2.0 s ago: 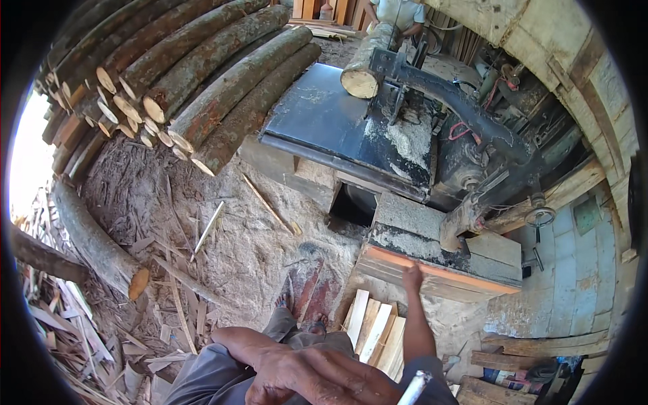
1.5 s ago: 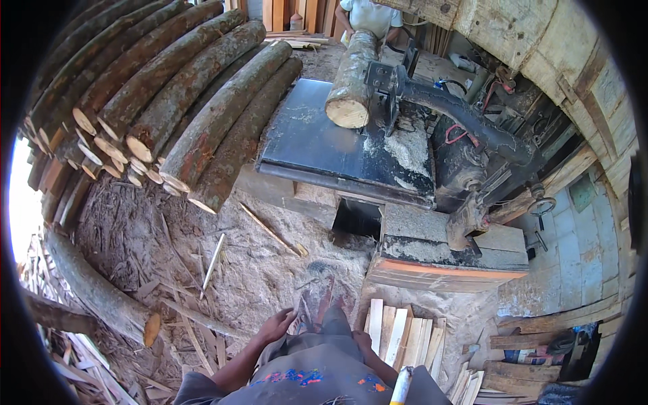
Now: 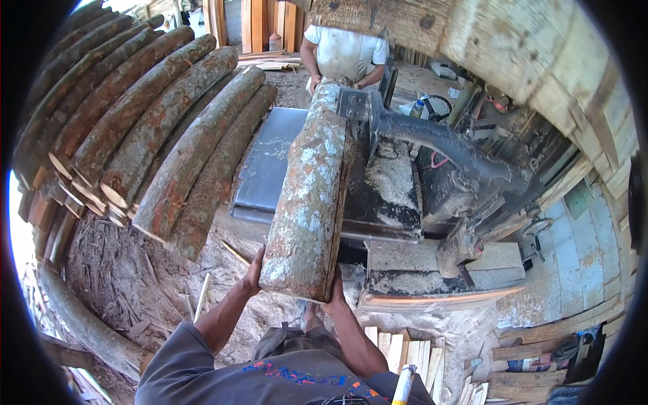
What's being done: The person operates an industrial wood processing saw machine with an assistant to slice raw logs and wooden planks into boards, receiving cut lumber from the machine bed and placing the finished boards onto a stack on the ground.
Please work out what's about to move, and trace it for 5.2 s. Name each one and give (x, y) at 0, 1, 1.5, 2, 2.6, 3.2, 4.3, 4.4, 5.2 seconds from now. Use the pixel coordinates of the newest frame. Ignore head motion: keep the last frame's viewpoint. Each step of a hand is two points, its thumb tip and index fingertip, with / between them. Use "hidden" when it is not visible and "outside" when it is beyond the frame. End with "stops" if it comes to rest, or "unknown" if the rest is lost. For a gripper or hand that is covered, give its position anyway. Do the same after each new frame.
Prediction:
lichen-spotted log being sawn: (312, 182) outside (274, 335) (319, 147) (319, 147) (319, 147) (319, 147) (319, 147) (312, 210)
rough bark offcut slab: hidden (315, 335) (377, 313) (362, 310) outside hidden hidden hidden hidden
left hand: (264, 247)/(283, 251) (237, 381)/(264, 389) (263, 364)/(288, 371) (217, 227)/(242, 224) (378, 340)/(380, 343) (346, 371)/(347, 363) (283, 215)/(283, 220) (283, 203)/(283, 209) (274, 254)/(295, 254)
right hand: (336, 266)/(317, 265) (323, 404)/(303, 394) outside outside outside outside (352, 247)/(349, 251) (352, 234)/(349, 238) (341, 279)/(323, 281)

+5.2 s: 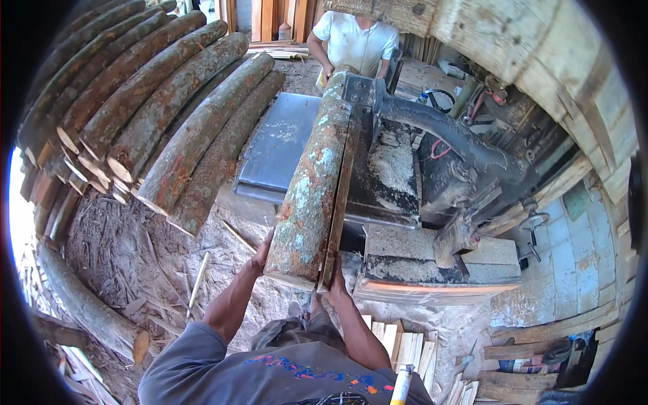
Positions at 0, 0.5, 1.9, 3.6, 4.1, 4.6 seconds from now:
lichen-spotted log being sawn: (314, 177) (286, 296) (289, 170) (344, 83) stops
wide lichen-spotted bark slab: (342, 192) (329, 245) (368, 267) (248, 164) stops
left hand: (274, 227)/(295, 229) (260, 297)/(280, 291) (278, 291)/(263, 259) (245, 371)/(244, 373) (287, 247)/(286, 248) (313, 156)/(312, 167)
right hand: (338, 256)/(321, 259) (332, 318)/(312, 321) outside (293, 276)/(294, 278) (454, 112)/(456, 110) (448, 111)/(450, 110)

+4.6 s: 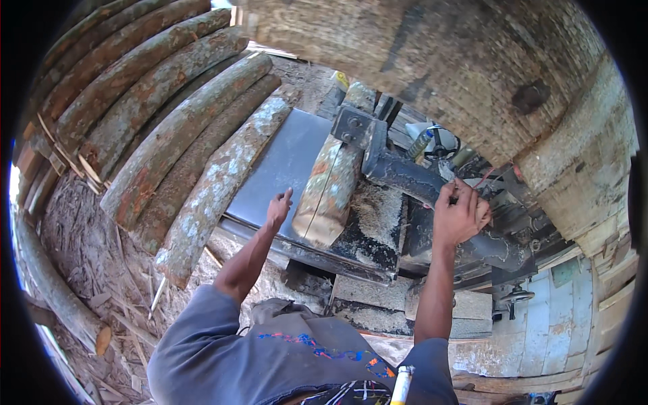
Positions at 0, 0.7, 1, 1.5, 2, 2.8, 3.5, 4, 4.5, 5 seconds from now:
lichen-spotted log being sawn: (334, 172) (323, 230) (304, 272) (284, 337) (266, 389) (204, 357) (216, 180) (224, 179) stops
wide lichen-spotted bark slab: (223, 182) (223, 182) (223, 182) (223, 182) (223, 182) (223, 182) (223, 182) (301, 210) (267, 288) (253, 342)
thin wood edging strip: hidden hidden hidden hidden hidden hidden hidden hidden (290, 300) (295, 345)
left hand: (292, 191)/(290, 200) (274, 258)/(293, 263) (257, 295)/(276, 296) (238, 350)/(260, 349) (225, 400)/(245, 396) outside (188, 254)/(183, 236) (257, 283)/(252, 265) (224, 368)/(220, 347) (219, 393)/(214, 375)
right hand: (461, 186)/(463, 184) (330, 277)/(326, 271) (313, 321)/(297, 311) (294, 372)/(282, 361) outside/(264, 400) outside (265, 257)/(266, 257) (289, 288)/(302, 284) (258, 373)/(271, 368) outside

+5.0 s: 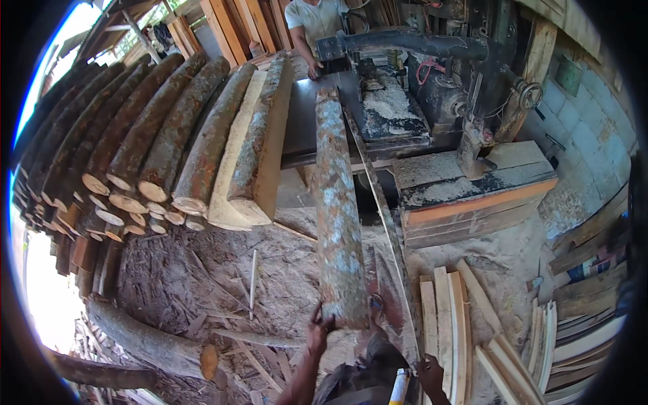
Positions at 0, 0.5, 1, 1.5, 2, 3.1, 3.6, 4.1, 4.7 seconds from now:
wide lichen-spotted bark slab: (339, 208) (363, 125) (379, 69) (348, 101) (357, 143) (326, 74) stops
thin wood edging strip: (385, 228) (410, 299) hidden hidden hidden hidden hidden hidden hidden
long dark bark strip: hidden hidden hidden (336, 119) (344, 173) (299, 315) outside hidden hidden
left hand: (334, 312)/(323, 298) (414, 233)/(419, 243) (400, 308)/(401, 293) (338, 158)/(328, 168) (364, 262)/(361, 264) (317, 392)/(315, 399) outside/(445, 399) outside (320, 358)/(323, 357)
right hand: (417, 364)/(424, 357) outside (424, 373)/(428, 372) (378, 144)/(383, 150) (378, 239)/(390, 242) (301, 233)/(301, 244) outside (347, 395)/(342, 390) (423, 288)/(428, 289)

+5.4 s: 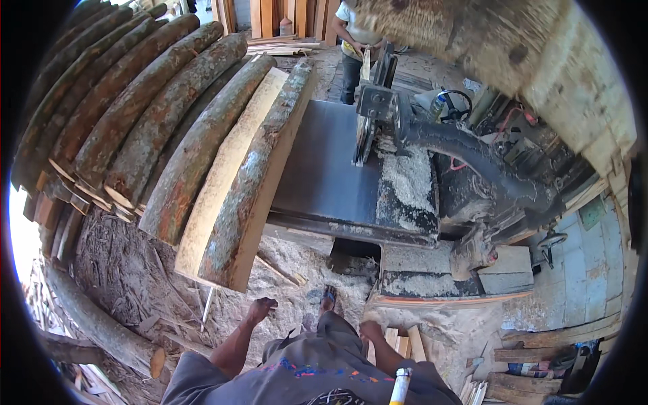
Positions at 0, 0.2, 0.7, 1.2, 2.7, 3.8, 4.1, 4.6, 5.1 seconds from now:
lichen-spotted log being sawn: (258, 172) (258, 172) (258, 172) (258, 172) hidden (338, 146) (335, 175) (320, 300) outside
wide lichen-spotted bark slab: (364, 111) (364, 111) (358, 160) (355, 221) hidden hidden hidden hidden hidden
narrow lichen-covered bark strip: hidden hidden hidden (349, 226) (264, 354) hidden hidden hidden hidden
pale sawn board: hidden hidden hidden hidden hidden hidden (361, 192) (348, 293) (338, 384)
left hand: (272, 300)/(275, 305) (287, 297)/(287, 298) (338, 218)/(336, 218) (349, 304)/(335, 287) outside (290, 210)/(282, 202) (306, 252)/(293, 237) (288, 357)/(276, 331) outside/(265, 398)
right hand: (359, 324)/(362, 326) (365, 244)/(366, 251) (348, 223)/(358, 231) (335, 325)/(346, 330) (308, 395)/(302, 387) (356, 213)/(359, 212) (346, 261)/(348, 253) (329, 366)/(337, 348) outside

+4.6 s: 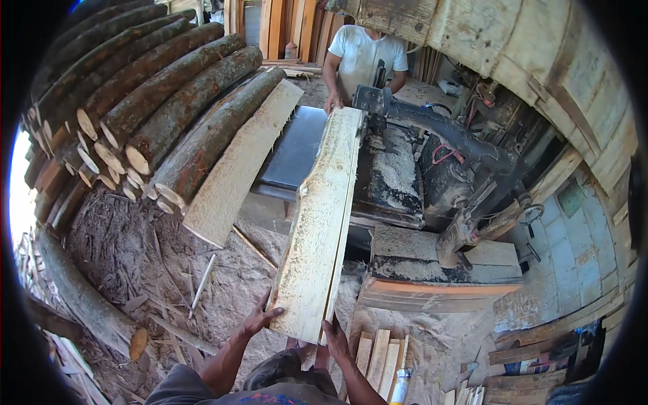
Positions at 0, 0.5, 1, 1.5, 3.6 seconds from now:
lichen-spotted log being sawn: (322, 218) (285, 332) (318, 205) (373, 143) (307, 281)
pale sawn board: (344, 228) (334, 328) (365, 280) (399, 355) outside
left hand: (282, 311)/(271, 289) (261, 393)/(251, 371) (282, 280)/(271, 272) (387, 335)/(379, 320) (275, 365)/(265, 342)
right hand: (323, 323)/(331, 311) outside outside outside (318, 369)/(322, 356)

